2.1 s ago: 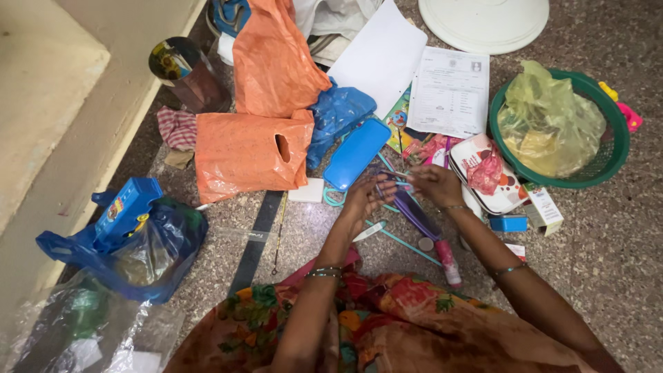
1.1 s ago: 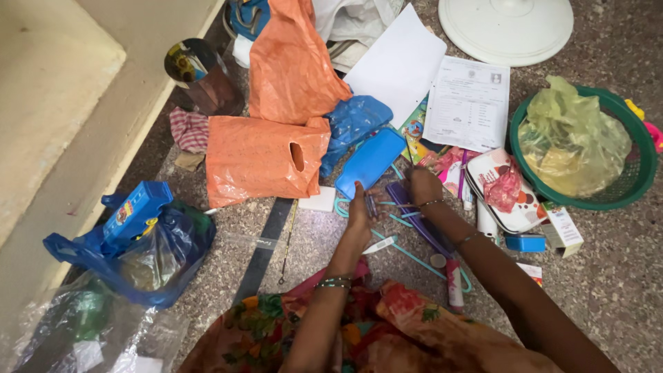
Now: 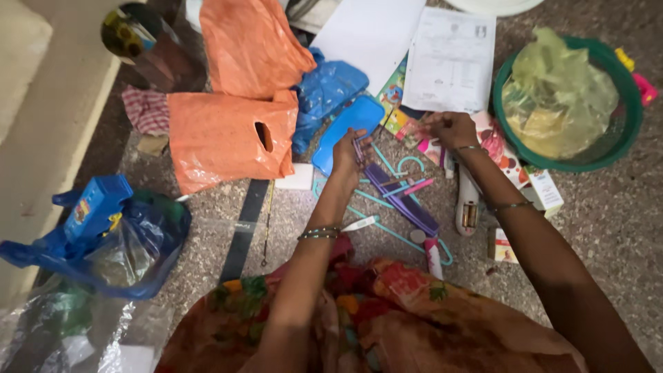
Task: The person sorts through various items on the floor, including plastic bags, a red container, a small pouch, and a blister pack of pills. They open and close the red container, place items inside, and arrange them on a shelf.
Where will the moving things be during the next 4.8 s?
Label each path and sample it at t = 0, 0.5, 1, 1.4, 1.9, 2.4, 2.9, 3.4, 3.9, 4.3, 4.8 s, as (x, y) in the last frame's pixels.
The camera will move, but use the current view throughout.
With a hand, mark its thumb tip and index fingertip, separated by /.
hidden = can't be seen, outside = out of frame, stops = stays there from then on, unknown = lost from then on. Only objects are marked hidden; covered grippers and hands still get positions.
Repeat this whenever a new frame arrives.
light blue pen: (395, 192) (395, 192) (395, 192) (412, 193) hidden hidden hidden hidden hidden hidden hidden
left hand: (349, 129)/(365, 133) (355, 130)/(368, 140) (357, 133)/(369, 143) (349, 130)/(371, 142) (350, 129)/(372, 140) (350, 126)/(371, 137) (350, 124)/(371, 134) (364, 131)/(383, 137) (366, 138)/(371, 135) stops
right hand: (430, 127)/(428, 126) (427, 155)/(428, 148) (433, 163)/(428, 160) (417, 197)/(408, 193) (415, 174)/(410, 161) (413, 161)/(414, 155) (414, 153)/(412, 148) (386, 139)/(382, 135) (417, 177)/(415, 171) (415, 178)/(415, 168) (411, 174)/(413, 164)

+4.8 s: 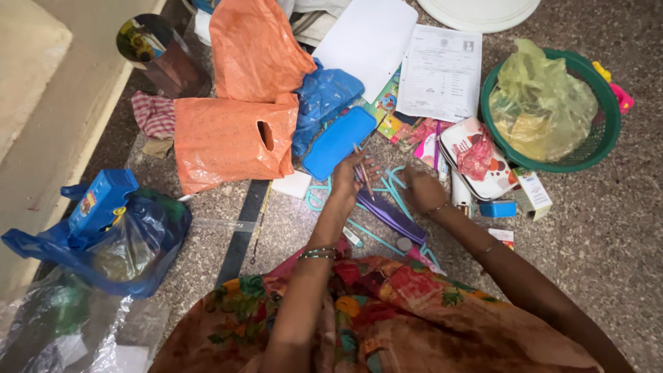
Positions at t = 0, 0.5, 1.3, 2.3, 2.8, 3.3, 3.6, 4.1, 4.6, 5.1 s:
white pouch with red dots: (479, 160) (479, 160) (479, 160) (486, 161) (463, 129) (388, 159) (382, 151) (377, 165) (377, 178) (385, 156)
bunch of pens and pencils: (363, 172) (364, 174) (368, 175) (351, 173) (351, 152) (370, 145) (330, 137) (360, 146) (362, 174) (378, 152)
light blue pen: hidden (363, 172) (368, 173) (359, 156) (354, 147) (374, 146) (334, 137) (364, 146) (357, 151) hidden
purple pen: (436, 145) (436, 145) (408, 159) (351, 174) (348, 154) (360, 147) (319, 140) (350, 148) (361, 183) (376, 158)
left hand: (363, 152)/(367, 153) (370, 162)/(369, 157) (371, 155)/(374, 154) (357, 154)/(361, 156) (365, 148)/(367, 148) (403, 160)/(393, 157) (351, 147)/(345, 152) (382, 157)/(376, 150) (370, 160)/(372, 154) (365, 164)/(374, 152)
right hand: (405, 188)/(406, 178) (389, 164)/(392, 159) (410, 175)/(412, 169) (441, 168)/(444, 156) (470, 132)/(479, 135) (401, 130)/(388, 148) (405, 131)/(418, 141) (393, 149)/(402, 147) (390, 162)/(400, 168) (397, 141)/(413, 147)

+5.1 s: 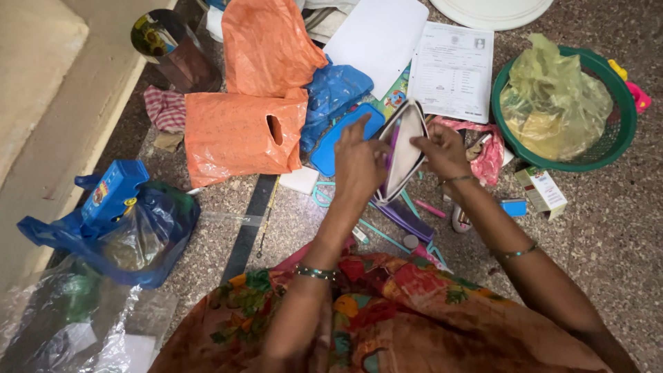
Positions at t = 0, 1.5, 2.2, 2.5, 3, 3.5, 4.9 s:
white pouch with red dots: (400, 150) (358, 132) (346, 128) (345, 132) (348, 135) (364, 141) (323, 130)
bunch of pens and pencils: (392, 148) (347, 126) (335, 125) (337, 130) (343, 132) (357, 136) (323, 131)
left hand: (378, 159)/(387, 148) (340, 135)/(351, 104) (334, 133)/(342, 104) (331, 141)/(341, 108) (333, 147)/(345, 111) (353, 147)/(361, 103) (326, 143)/(307, 93)
right hand: (410, 138)/(426, 144) (437, 162)/(428, 159) (406, 164)/(397, 157) (381, 155)/(371, 142) (419, 170)/(419, 166) (425, 154)/(415, 139) (410, 156)/(412, 131)

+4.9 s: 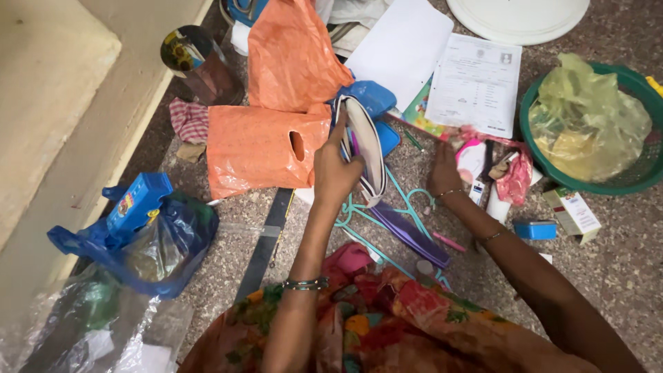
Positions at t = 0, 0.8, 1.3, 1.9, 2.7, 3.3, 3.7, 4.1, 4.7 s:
white pouch with red dots: (360, 149) (353, 151) (367, 157) (365, 158) (418, 166) (402, 153) (389, 153) (391, 159) (390, 163)
crumpled pink ribbon: (514, 174) (514, 174) (514, 174) (514, 174) (508, 181) (515, 203) stops
bunch of pens and pencils: (354, 145) (347, 148) (360, 155) (360, 162) (410, 164) (397, 154) (384, 153) (386, 157) (384, 161)
green crayon: (413, 140) (423, 163) hidden hidden hidden hidden hidden hidden hidden
white battery trimmer: (496, 209) (496, 209) (496, 209) (496, 209) (496, 209) (537, 250) (492, 261) stops
left hand: (357, 157)/(342, 106) (341, 160)/(343, 110) (354, 168)/(356, 117) (352, 166)/(354, 114) (401, 172)/(414, 122) (385, 160)/(395, 115) (372, 161)/(378, 117) (375, 168)/(381, 121) (376, 170)/(381, 123)
right hand: (436, 171)/(440, 145) (420, 156)/(423, 151) (378, 150)/(379, 143) (414, 220)/(402, 202) (512, 224)/(525, 220) (475, 215)/(486, 197) (448, 211)/(446, 198) (441, 212)/(439, 206) (429, 221)/(435, 215)

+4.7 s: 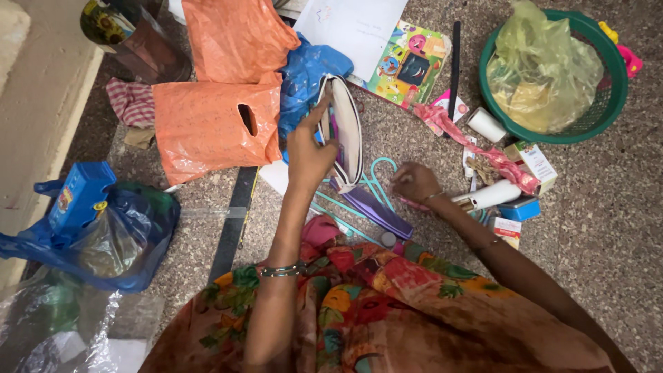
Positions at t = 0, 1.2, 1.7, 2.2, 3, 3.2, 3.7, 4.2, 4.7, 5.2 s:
white pouch with red dots: (341, 133) (318, 130) (278, 158) (255, 159) (216, 269) (245, 254) (283, 238) stops
white digital thermometer: hidden hidden (333, 225) (320, 221) (356, 194) (348, 190) (225, 203) (130, 258) (149, 250) (121, 267)
small white tube: (172, 189) (172, 189) (172, 189) (172, 189) (172, 189) (172, 189) (172, 189) (172, 189) (172, 189) (161, 207)
orange bag with cut-out handle: (218, 127) (218, 127) (218, 127) (218, 127) (218, 127) (218, 127) (218, 127) (213, 144) (244, 132) (224, 149)
purple comb: (375, 211) (375, 211) (375, 211) (334, 198) (382, 211) stops
blue plastic bag with toy truck: (102, 230) (102, 230) (102, 230) (102, 230) (102, 230) (102, 230) (102, 230) (102, 230) (84, 255) (63, 266)
bunch of pens and pencils: (336, 132) (310, 130) (274, 155) (253, 157) hidden hidden hidden hidden hidden hidden
left hand: (329, 142)/(326, 91) (306, 140)/(298, 90) (269, 168)/(257, 118) (245, 173)/(232, 118) (204, 283)/(212, 229) (241, 272)/(233, 224) (257, 227)/(267, 218) (143, 256)/(162, 267) (147, 262)/(141, 261) (124, 278)/(115, 280)
right hand: (396, 189)/(401, 183) (371, 102)/(352, 100) (338, 233)/(323, 220) (329, 230)/(311, 209) (362, 207)/(370, 196) (354, 193)/(361, 192) (246, 232)/(233, 207) (226, 197)/(188, 165) (267, 139)/(263, 134) (189, 200)/(176, 199)

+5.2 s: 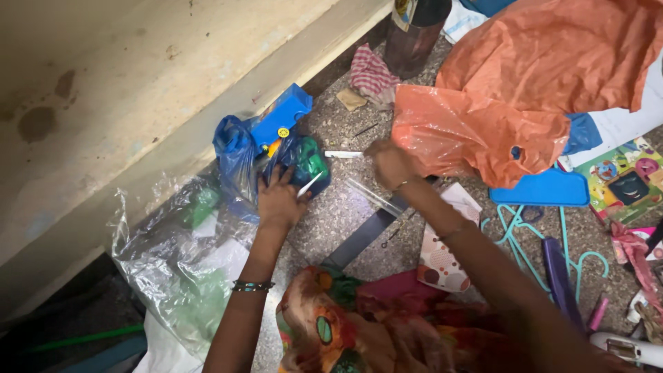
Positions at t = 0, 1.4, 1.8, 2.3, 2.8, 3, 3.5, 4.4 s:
white pouch with red dots: (448, 247) (448, 247) (448, 247) (448, 247) (448, 247) (448, 247) (454, 252) (512, 238)
white digital thermometer: (309, 185) (344, 164) (319, 158) (327, 148) (351, 147) (409, 136) (511, 214) (502, 228)
small white tube: (344, 154) (356, 162) (334, 169) (340, 163) (343, 154) (390, 145) (500, 217) (488, 230)
blue plastic bag with toy truck: (267, 157) (254, 174) stops
thin dark pen refill: (366, 131) (366, 131) (362, 136) (362, 165) (407, 99) (483, 77) (509, 129) (556, 223)
left hand: (309, 195)/(297, 192) (352, 159)/(357, 171) (331, 164)/(338, 168) (335, 160)/(342, 158) (366, 157)/(365, 171) (412, 155)/(408, 170) (510, 233)/(492, 218) (510, 238)/(507, 231)
right hand: (381, 164)/(370, 157) (368, 177)/(364, 172) (380, 143)/(369, 129) (368, 167)/(369, 159) (406, 106)/(409, 91) (491, 95)/(485, 92) (620, 203)/(595, 206) (541, 229)/(523, 224)

